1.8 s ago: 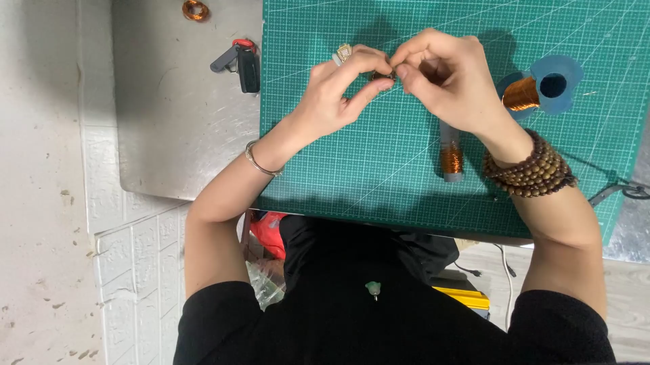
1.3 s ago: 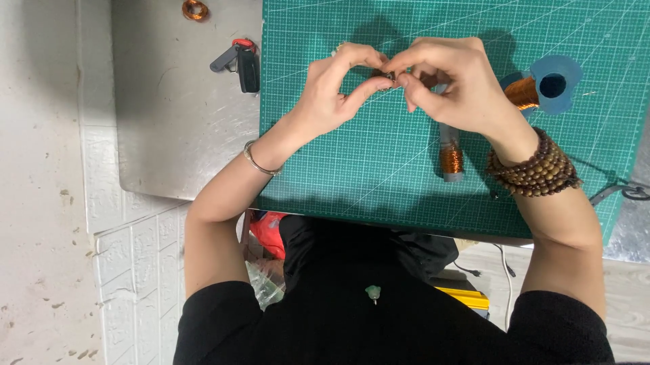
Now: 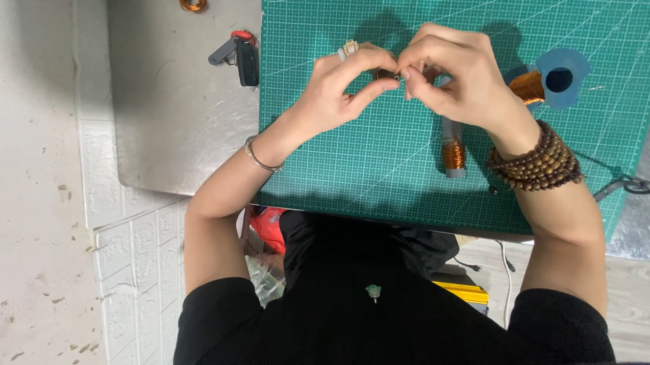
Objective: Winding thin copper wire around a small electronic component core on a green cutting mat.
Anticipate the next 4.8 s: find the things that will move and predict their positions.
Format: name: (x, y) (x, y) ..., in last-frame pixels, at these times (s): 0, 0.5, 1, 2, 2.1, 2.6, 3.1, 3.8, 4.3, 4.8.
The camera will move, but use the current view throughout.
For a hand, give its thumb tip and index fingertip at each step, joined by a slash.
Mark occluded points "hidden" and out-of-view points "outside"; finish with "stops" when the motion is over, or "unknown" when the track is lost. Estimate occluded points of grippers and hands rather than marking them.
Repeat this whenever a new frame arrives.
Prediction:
left hand: (397, 86)/(397, 66) (395, 85)/(394, 64) (397, 87)/(395, 66) (392, 81)/(396, 73) (392, 78)/(395, 72) (388, 72)/(396, 65) (388, 76)/(398, 70) (392, 76)/(398, 68) (396, 78)/(397, 61) (386, 60)/(390, 41)
right hand: (400, 67)/(400, 75) (400, 72)/(394, 69) (399, 71)/(398, 77) (398, 64)/(399, 74) (399, 65)/(400, 73) (398, 65)/(391, 49) (399, 65)/(398, 67) (399, 63)/(400, 69) (401, 59)/(402, 65) (412, 60)/(414, 71)

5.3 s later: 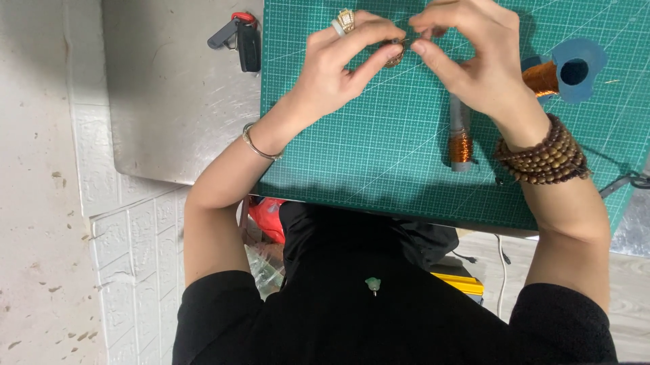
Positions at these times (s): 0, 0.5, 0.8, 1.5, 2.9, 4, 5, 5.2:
left hand: (397, 50)/(402, 34) (401, 58)/(402, 44) (401, 60)/(400, 46) (399, 52)/(409, 44) (404, 59)/(400, 39) (406, 63)/(406, 51) stops
right hand: (416, 46)/(414, 26) (406, 49)/(405, 38) (407, 48)/(404, 41) (405, 41)/(408, 39) (412, 39)/(409, 38) (410, 50)/(413, 58) (432, 31)/(434, 44) (413, 46)/(414, 42)

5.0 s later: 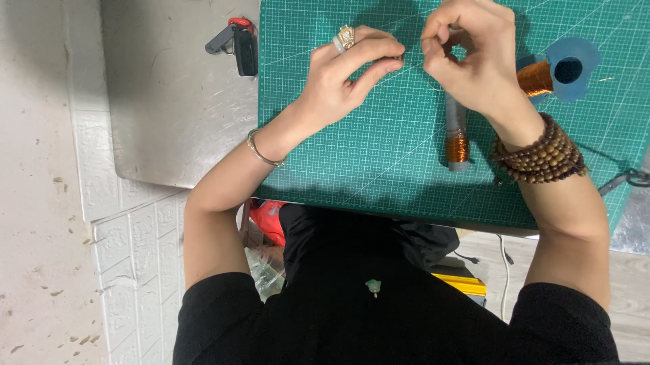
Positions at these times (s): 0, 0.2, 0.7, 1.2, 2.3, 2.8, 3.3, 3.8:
left hand: (400, 63)/(401, 51) (399, 61)/(401, 47) (399, 69)/(401, 55) (402, 69)/(407, 53) (397, 54)/(398, 41) (394, 54)/(397, 42) (394, 54)/(396, 38) (394, 57)/(396, 45)
right hand: (426, 32)/(428, 45) (407, 48)/(408, 44) (411, 54)/(414, 64) (410, 48)/(412, 57) (404, 48)/(409, 51) (404, 50)/(405, 55) (410, 43)/(407, 44) (412, 45)/(411, 46)

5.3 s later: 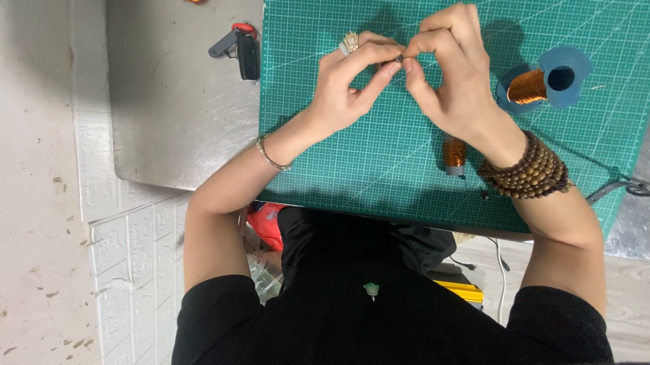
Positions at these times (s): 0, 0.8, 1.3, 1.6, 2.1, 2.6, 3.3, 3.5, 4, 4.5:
left hand: (398, 65)/(401, 57) (397, 60)/(401, 46) (391, 53)/(396, 40) (392, 53)/(396, 37) (392, 55)/(399, 40) (395, 58)/(401, 45) (394, 59)/(397, 48) (399, 60)/(397, 46) (401, 65)/(392, 65) (401, 70)/(399, 64)
right hand: (408, 58)/(411, 53) (410, 56)/(406, 51) (412, 57)/(401, 45) (408, 48)/(404, 43) (407, 50)/(405, 53) (405, 49)/(406, 56) (406, 58)/(409, 49) (404, 58)/(407, 55) (404, 57)/(406, 62) (409, 62)/(412, 68)

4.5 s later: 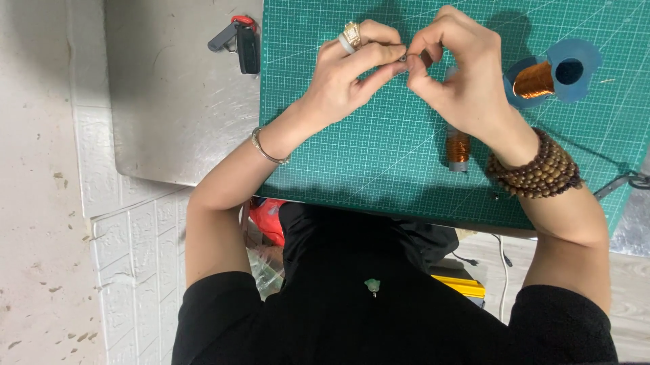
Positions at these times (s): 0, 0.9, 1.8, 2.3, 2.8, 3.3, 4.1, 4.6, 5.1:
left hand: (403, 62)/(401, 56) (398, 55)/(393, 44) (395, 52)/(392, 41) (394, 53)/(402, 45) (395, 52)/(404, 46) (393, 53)/(405, 47) (396, 54)/(400, 45) (391, 46)/(395, 35) (387, 49)/(388, 39)
right hand: (412, 55)/(414, 60) (406, 43)/(410, 53) (408, 44)/(404, 40) (410, 39)/(411, 29) (432, 32)/(419, 11) (420, 45)/(426, 44) (410, 36)/(412, 40) (406, 35)/(407, 46) (405, 37)/(406, 44)

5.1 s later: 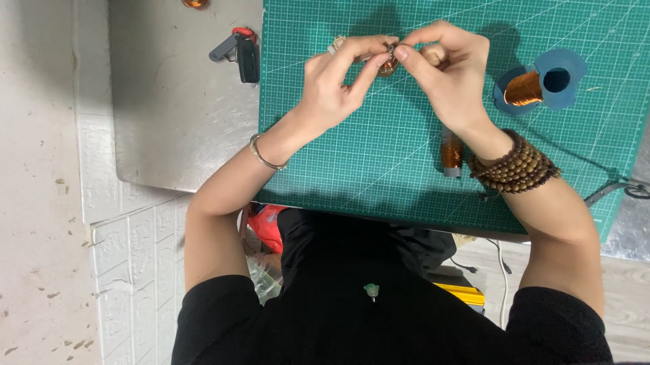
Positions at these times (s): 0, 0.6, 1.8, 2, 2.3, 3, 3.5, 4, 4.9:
left hand: (382, 58)/(384, 48) (380, 60)/(383, 54) (386, 60)/(387, 51) (386, 61)/(389, 47) (390, 68)/(389, 49) (392, 69)/(390, 53) (388, 66)/(386, 54) (388, 66)/(388, 51) (387, 66)/(397, 53)
right hand: (400, 46)/(401, 53) (400, 56)/(396, 50) (399, 54)/(399, 53) (398, 51)/(399, 54) (399, 54)/(399, 58) (401, 56)/(399, 54) (405, 53)/(403, 52) (403, 50)/(402, 50) (399, 60)/(404, 57)

